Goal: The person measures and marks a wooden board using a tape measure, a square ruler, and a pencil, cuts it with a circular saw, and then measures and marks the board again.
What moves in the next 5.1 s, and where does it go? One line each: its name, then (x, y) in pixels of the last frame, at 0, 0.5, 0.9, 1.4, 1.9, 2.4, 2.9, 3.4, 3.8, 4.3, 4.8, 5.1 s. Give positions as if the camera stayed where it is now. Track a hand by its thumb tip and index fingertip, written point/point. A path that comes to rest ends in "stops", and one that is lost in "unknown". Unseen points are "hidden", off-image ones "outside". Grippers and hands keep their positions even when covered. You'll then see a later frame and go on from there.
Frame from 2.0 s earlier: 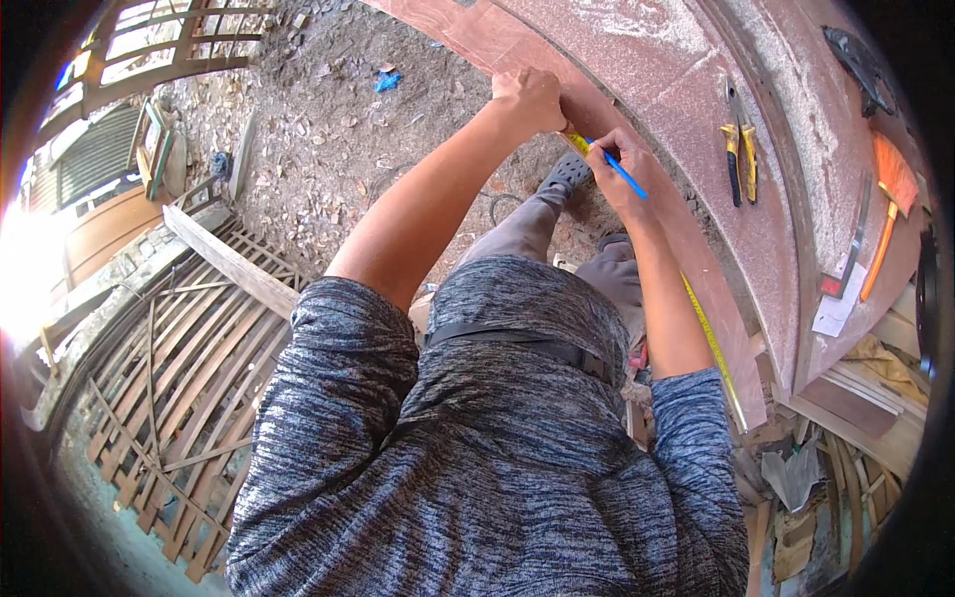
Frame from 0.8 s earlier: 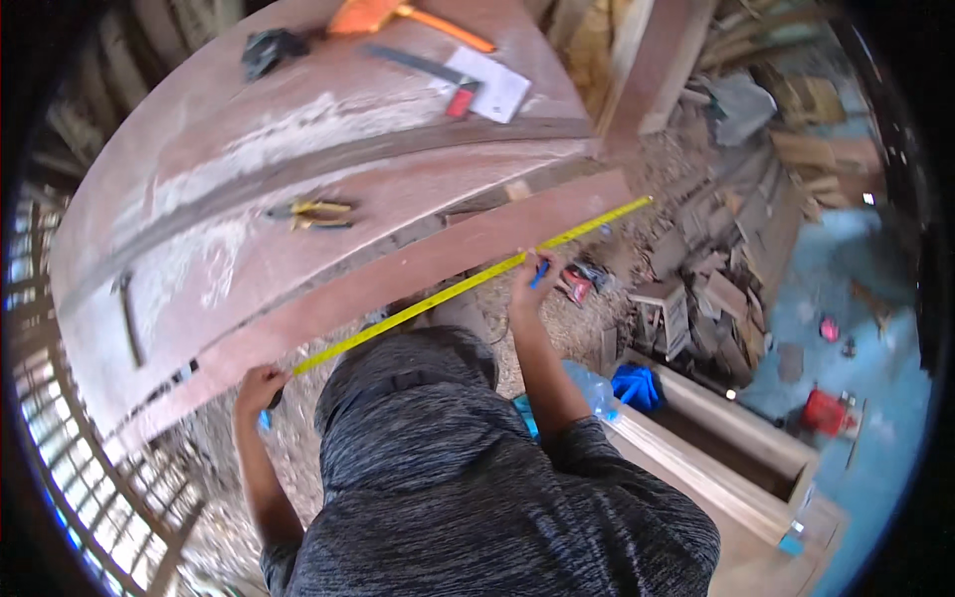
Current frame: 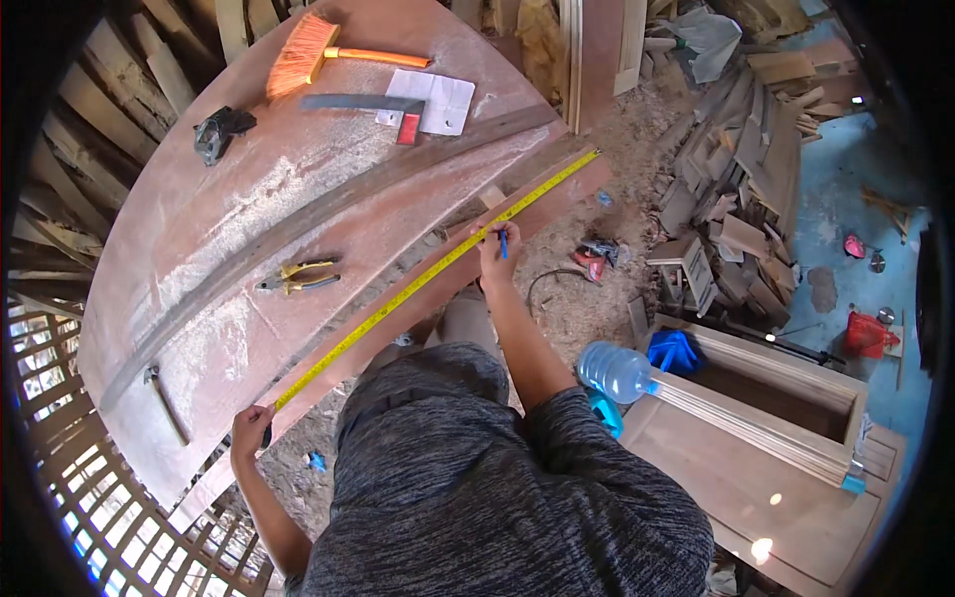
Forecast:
black tape measure with yellow blade: (266, 428) (272, 427) (278, 410) (292, 389) (295, 381) (295, 380) (294, 375) stops
blue pencil: (503, 243) (504, 238) (529, 253) (523, 262) (423, 294) (323, 328) (321, 343) stops
left hand: (271, 409)/(270, 419) (276, 405)/(275, 417) (285, 391)/(283, 410) (304, 379)/(298, 387) (306, 375)/(299, 381) stops
right hand: (489, 230)/(495, 225) (488, 224)/(495, 221) (497, 244)/(505, 237) (496, 256)/(501, 250) (382, 287)/(378, 280) (304, 337)/(305, 332) (306, 362)/(310, 355) stops

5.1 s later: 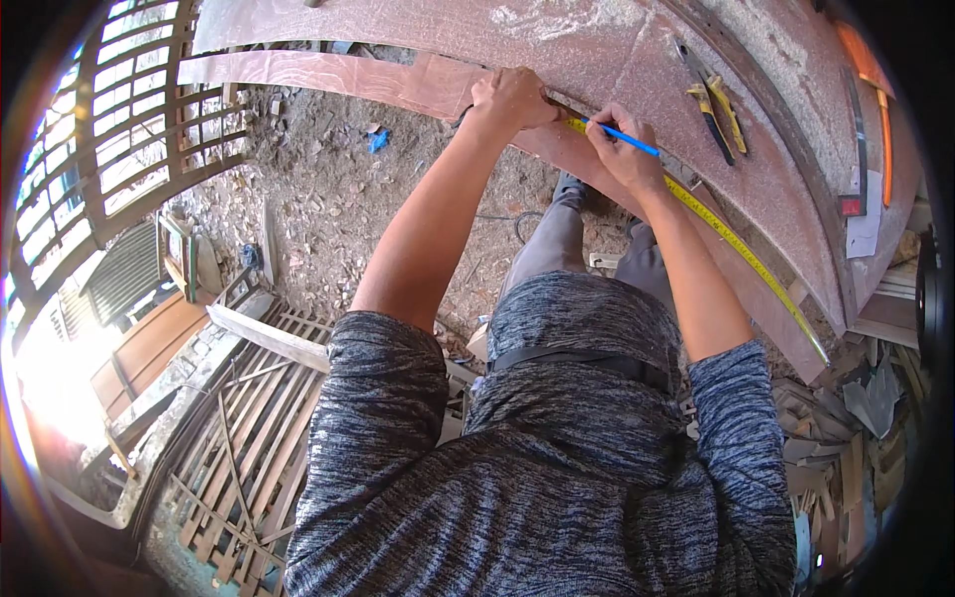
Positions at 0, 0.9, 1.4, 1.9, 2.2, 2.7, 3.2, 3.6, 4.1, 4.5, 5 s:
black tape measure with yellow blade: (548, 97) (548, 97) (548, 99) (536, 115) (506, 210) (618, 264) (621, 224) (713, 124) (763, 106) (801, 93) (801, 93)
blue pencil: (625, 139) (626, 139) (626, 141) (691, 211) (711, 301) (666, 284) (756, 389) (748, 414) (755, 424) (812, 291) (845, 178)
left hand: (564, 117)/(534, 103) (566, 117)/(537, 103) (562, 119)/(538, 100) (558, 132)/(536, 120) (535, 213)/(516, 202) (634, 243)/(623, 243) (654, 187)/(647, 208) (749, 105)/(726, 82) (800, 101)/(810, 55) (708, 234)/(697, 194) (575, 268)/(540, 255)
right hand: (588, 123)/(597, 124) (590, 124)/(598, 123) (589, 123)/(598, 123) (666, 175)/(669, 162) (703, 276)/(705, 260) (670, 267)/(670, 247) (766, 362)/(782, 353) (764, 396)/(775, 390) (775, 404)/(784, 398) (819, 268)/(823, 254) (841, 169)/(852, 196)

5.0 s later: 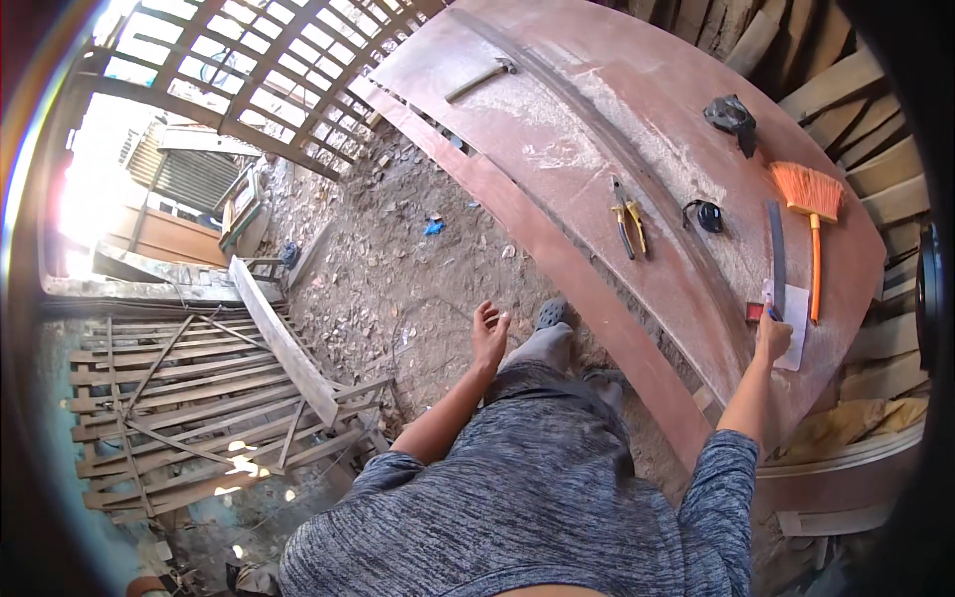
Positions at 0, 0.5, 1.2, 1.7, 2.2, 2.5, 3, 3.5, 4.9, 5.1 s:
blue pencil: (773, 312) (668, 320) (475, 328) (446, 403) (472, 359) (474, 360) (479, 304) (496, 268) stops
steel square ruler with red handle: (776, 272) (771, 330) (488, 241) (520, 336) (533, 279) (534, 277) (519, 228) (526, 202) stops
left hand: (508, 313)/(490, 301) (475, 244)/(474, 237) (505, 247)/(513, 261) (488, 322)/(506, 333) (479, 269)/(495, 257) (526, 271)/(550, 241) (489, 225)/(510, 189) (482, 238)/(533, 217) (490, 234)/(532, 218) unknown
right hand: (767, 300)/(782, 331) (779, 354)/(767, 356) (482, 307)/(490, 325) (461, 373)/(469, 393) (485, 333)/(490, 353) (488, 334)/(493, 354) (483, 277)/(492, 294) (500, 242)/(505, 260) stops

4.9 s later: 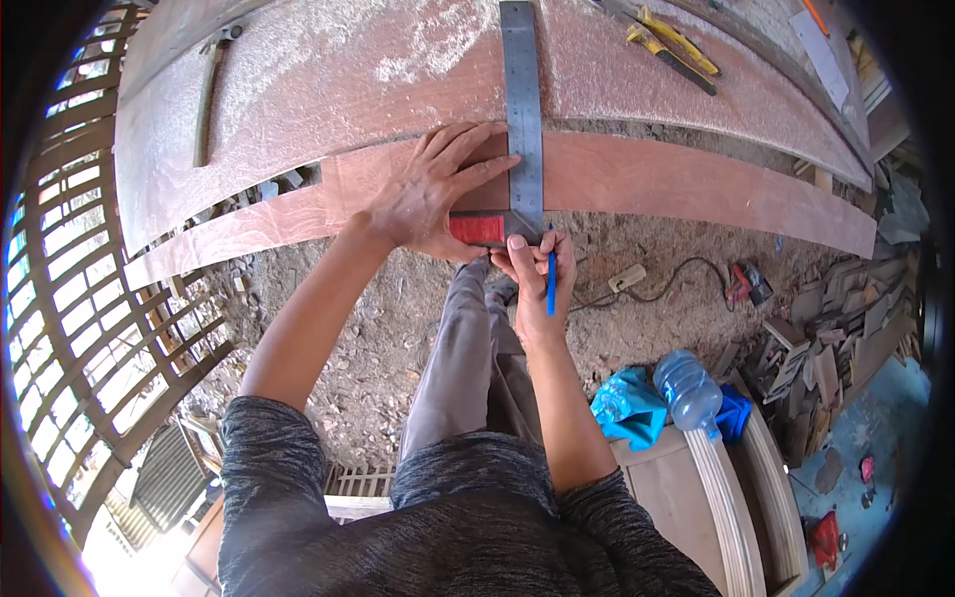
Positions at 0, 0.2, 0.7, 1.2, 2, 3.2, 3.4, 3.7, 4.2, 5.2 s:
blue pencil: (551, 279) (550, 279) (573, 290) (584, 194) (568, 275) (586, 240) (570, 198) (568, 192) (568, 187) (586, 214)
right hand: (514, 239)/(541, 248) (514, 237)/(539, 248) (564, 249)/(565, 257) (557, 164)/(572, 165) (537, 246)/(561, 244) (578, 211)/(587, 198) (550, 176)/(557, 160) (547, 168)/(552, 154) (548, 171)/(554, 155) (559, 194)/(562, 185)

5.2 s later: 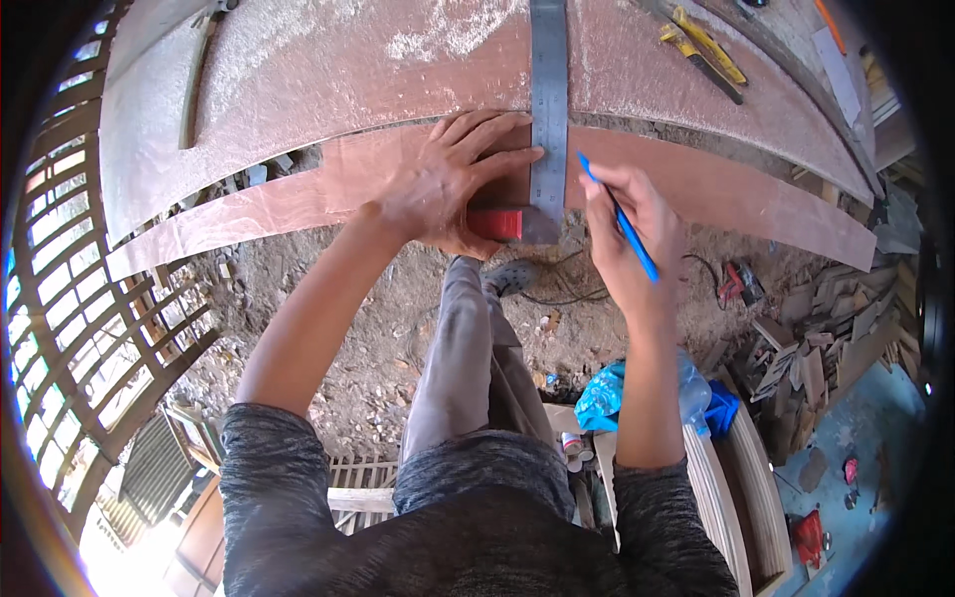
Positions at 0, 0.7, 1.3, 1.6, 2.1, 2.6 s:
blue pencil: (619, 218) (593, 305) (537, 383) (764, 255) (735, 81) (798, 74)
steel square ruler with red handle: (549, 134) (549, 134) (446, 153) outside outside outside
left hand: (488, 241)/(548, 152) (491, 244)/(544, 154) (448, 294)/(443, 260) (447, 118)/(432, 66) (597, 16)/outside outside
right hand: (593, 194)/(596, 185) (570, 280)/(574, 275) (529, 353)/(536, 338) (738, 237)/(735, 223) (740, 98)/(750, 102) (806, 96)/(814, 107)

